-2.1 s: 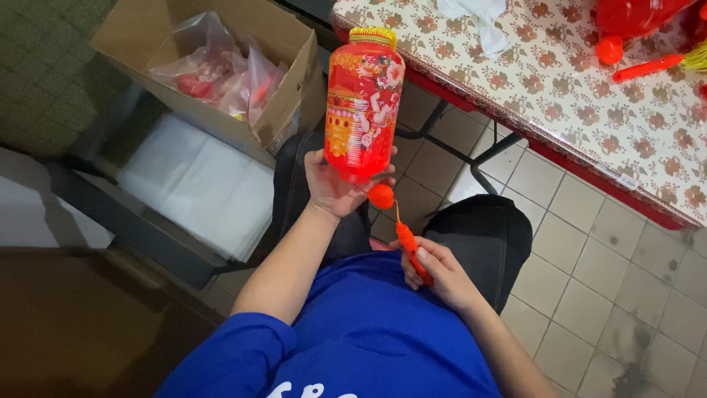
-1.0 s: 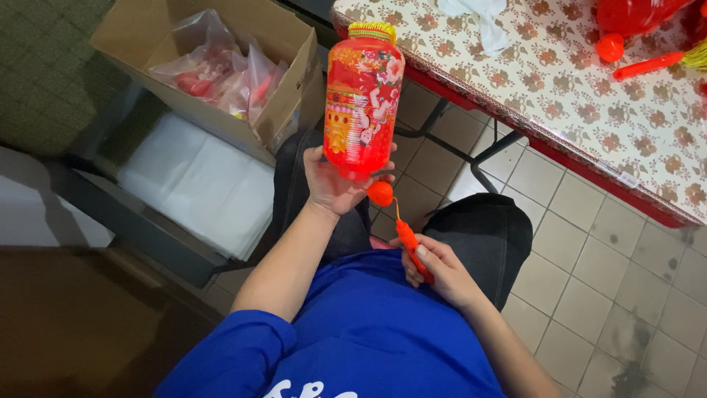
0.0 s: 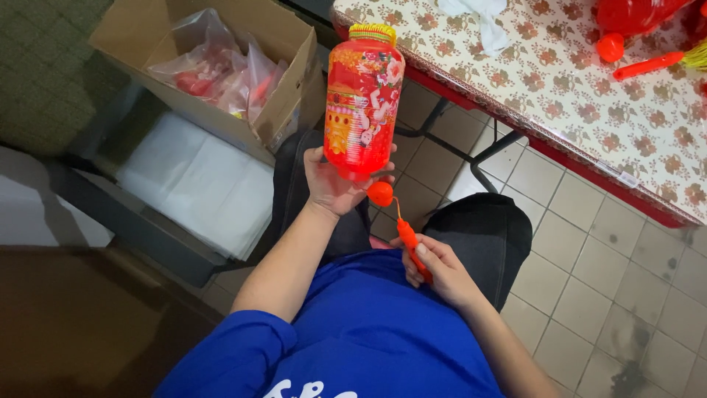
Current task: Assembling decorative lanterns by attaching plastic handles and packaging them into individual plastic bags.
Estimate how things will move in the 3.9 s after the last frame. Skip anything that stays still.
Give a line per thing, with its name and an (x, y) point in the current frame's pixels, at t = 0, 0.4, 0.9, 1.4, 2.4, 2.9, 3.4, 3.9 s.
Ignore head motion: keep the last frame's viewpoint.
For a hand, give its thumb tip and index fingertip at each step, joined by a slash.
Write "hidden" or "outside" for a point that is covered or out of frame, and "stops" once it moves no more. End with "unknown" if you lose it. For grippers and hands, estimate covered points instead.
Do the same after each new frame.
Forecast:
red printed plastic lantern: (362, 103) (363, 103) (364, 96) (395, 27) outside stops
orange plastic lantern handle: (414, 250) (416, 250) (416, 247) (452, 192) (519, 92) (489, 84) (485, 86) (485, 91)
left hand: (322, 151)/(366, 130) (322, 153)/(366, 131) (324, 144)/(369, 124) (350, 75)/(393, 69) (454, 52)/(453, 58) (495, 46)/(506, 57) (490, 59)/(493, 64) (478, 62)/(490, 69)
right hand: (418, 248)/(393, 247) (421, 242)/(396, 248) (419, 238)/(399, 247) (456, 183)/(443, 219) (520, 88)/(501, 94) (493, 83)/(477, 96) (486, 83)/(477, 99) (501, 84)/(483, 102)

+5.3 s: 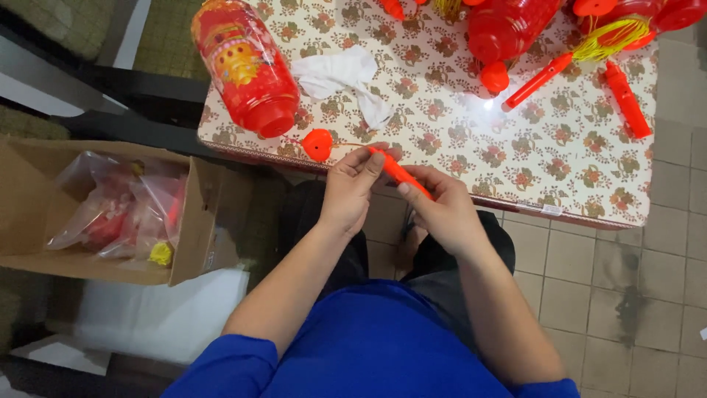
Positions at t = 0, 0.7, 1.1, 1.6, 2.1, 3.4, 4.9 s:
orange plastic lantern handle: (400, 175) (401, 171) (406, 168) (410, 167) (434, 160) (430, 169) (490, 130)
small blue and white battery: hidden hidden hidden hidden hidden (396, 177) (404, 74)
left hand: (384, 152)/(386, 142) (386, 151)/(385, 145) (390, 146)/(386, 146) (390, 141)/(388, 144) (400, 137)/(394, 151) (393, 166)/(407, 161) (421, 68)/(411, 68)
right hand: (401, 186)/(402, 175) (408, 168)/(397, 171) (407, 167)/(400, 166) (398, 173)/(405, 156) (420, 160)/(431, 145) (423, 179)/(417, 161) (420, 91)/(424, 82)

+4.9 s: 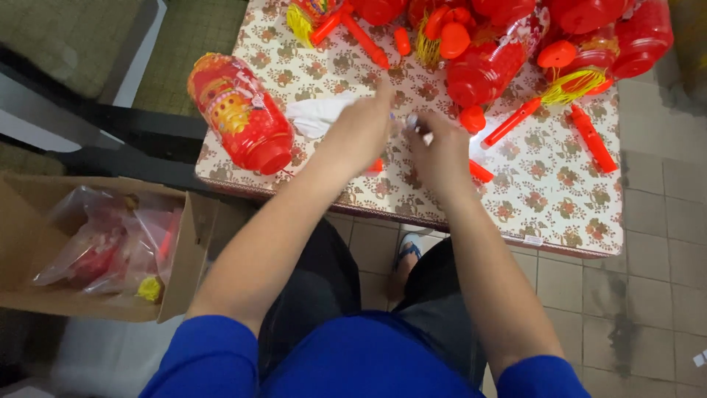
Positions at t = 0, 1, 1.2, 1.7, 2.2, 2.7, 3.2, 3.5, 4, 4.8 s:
orange plastic lantern handle: (475, 169) (475, 169) (468, 175) (394, 204) (379, 224) (370, 254) (371, 248) (370, 250) (378, 247) (365, 248)
left hand: (405, 111)/(397, 111) (367, 164)/(375, 149) (371, 179)/(374, 155) (366, 206)/(377, 198) (359, 220)/(365, 205) (340, 220)/(352, 210) (356, 220)/(356, 213) (356, 222)/(361, 211) (356, 218)/(357, 210) (362, 227)/(364, 217)
right hand: (406, 130)/(409, 122) (452, 156)/(485, 127) (464, 179)/(479, 174) (374, 214)/(386, 201) (362, 220)/(359, 241) (368, 265)/(372, 243) (372, 260)/(379, 241) (384, 251)/(370, 247) (375, 255)/(382, 240) (388, 248)/(379, 289)

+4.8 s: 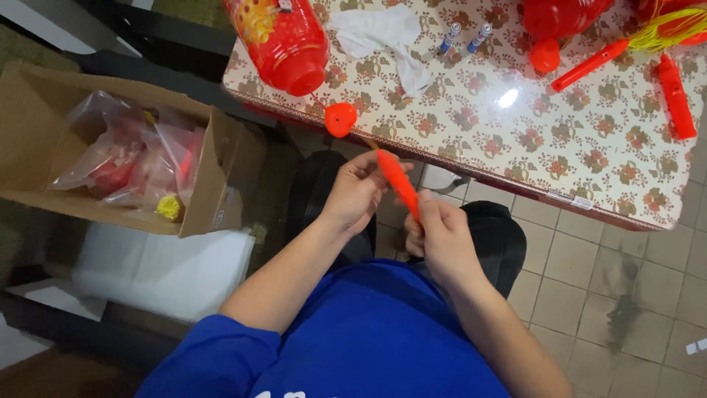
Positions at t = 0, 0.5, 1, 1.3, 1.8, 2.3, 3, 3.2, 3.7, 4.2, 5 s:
red printed plastic lantern: (277, 31) (277, 31) (277, 31) (277, 31) (277, 31) (277, 31) (277, 31) (277, 31) (277, 31) (277, 31) (282, 82)
orange plastic lantern handle: (401, 186) (404, 177) (403, 181) (400, 177) (405, 184) (398, 189) (393, 188) (392, 174) (361, 196) (306, 186) (278, 176)
white wiping cloth: (381, 39) (381, 39) (381, 39) (381, 39) (381, 39) (381, 39) (381, 39) (381, 39) (381, 39) (354, 25) (283, 67)
left hand: (399, 163)/(401, 154) (392, 157)/(396, 142) (391, 159)/(399, 145) (390, 159)/(398, 145) (386, 157)/(395, 146) (388, 154)/(394, 142) (382, 156)/(393, 149) (384, 153)/(392, 144) (382, 170)/(387, 164) (326, 172)/(304, 161) (260, 121)/(275, 111)
right hand: (426, 188)/(410, 229) (410, 192)/(402, 191) (423, 183)/(405, 221) (415, 187)/(401, 216) (397, 196)/(411, 188) (409, 186)/(395, 183) (404, 177)/(379, 199) (397, 185)/(384, 189) (388, 150)/(395, 158) (373, 38)/(376, 36) (308, 98)/(297, 66)

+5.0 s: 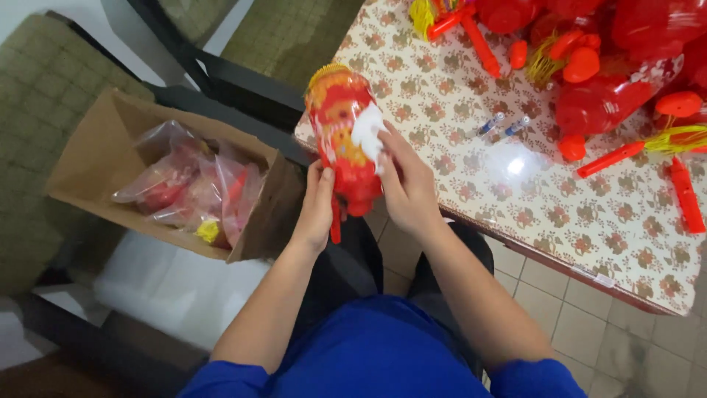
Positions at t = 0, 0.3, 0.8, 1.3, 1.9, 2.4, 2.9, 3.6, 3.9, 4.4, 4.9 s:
red printed plastic lantern: (346, 137) (382, 182) (419, 200) (414, 221) (419, 230) (442, 218) (416, 231) (409, 238) (413, 241) (415, 236) (428, 214)
white wiping cloth: (369, 133) (368, 214) (423, 199) (511, 213) (458, 220) (523, 176) (487, 191) (459, 217) (483, 193) (489, 196) (481, 214)
left hand: (329, 169)/(339, 161) (384, 216)/(365, 175) (428, 249)/(406, 224) (419, 273)/(421, 212) (426, 287)/(402, 208) (433, 284)/(400, 191) (398, 280)/(418, 211) (396, 297)/(409, 208) (390, 287)/(419, 223) (400, 288)/(415, 218) (406, 277)/(402, 202)
right hand: (384, 159)/(379, 133) (381, 254)/(385, 202) (423, 234)/(449, 179) (463, 213)/(472, 177) (446, 257)/(457, 218) (431, 233)/(500, 182) (448, 241)/(458, 203) (429, 267)/(463, 200) (432, 247)/(463, 195) (446, 241)/(468, 191) (418, 254)/(439, 210)

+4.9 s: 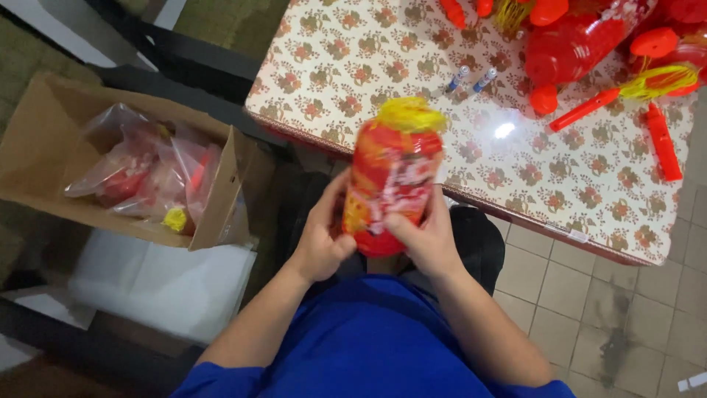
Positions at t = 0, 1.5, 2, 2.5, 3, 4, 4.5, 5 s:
red printed plastic lantern: (392, 181) (375, 189) (389, 229) (373, 188) (353, 173) (337, 69) (385, 58) (385, 58)
orange plastic lantern handle: hidden hidden hidden hidden hidden (409, 197) (437, 209) (403, 215)
white wiping cloth: (441, 175) (409, 195) (428, 255) (430, 189) (412, 190) (425, 217) (433, 226) (415, 213)
left hand: (359, 248)/(358, 169) (375, 243)/(362, 172) (351, 261)/(395, 199) (364, 240)/(356, 179) (305, 204)/(339, 191) (350, 87)/(292, 57) (359, 78)/(315, 51) (402, 199)/(398, 188)
right hand: (378, 223)/(399, 175) (393, 217)/(392, 167) (449, 172)/(401, 162) (417, 173)/(384, 174) (394, 181)/(370, 205) (420, 205)/(420, 249) (451, 201)/(415, 194) (415, 204)/(401, 219)

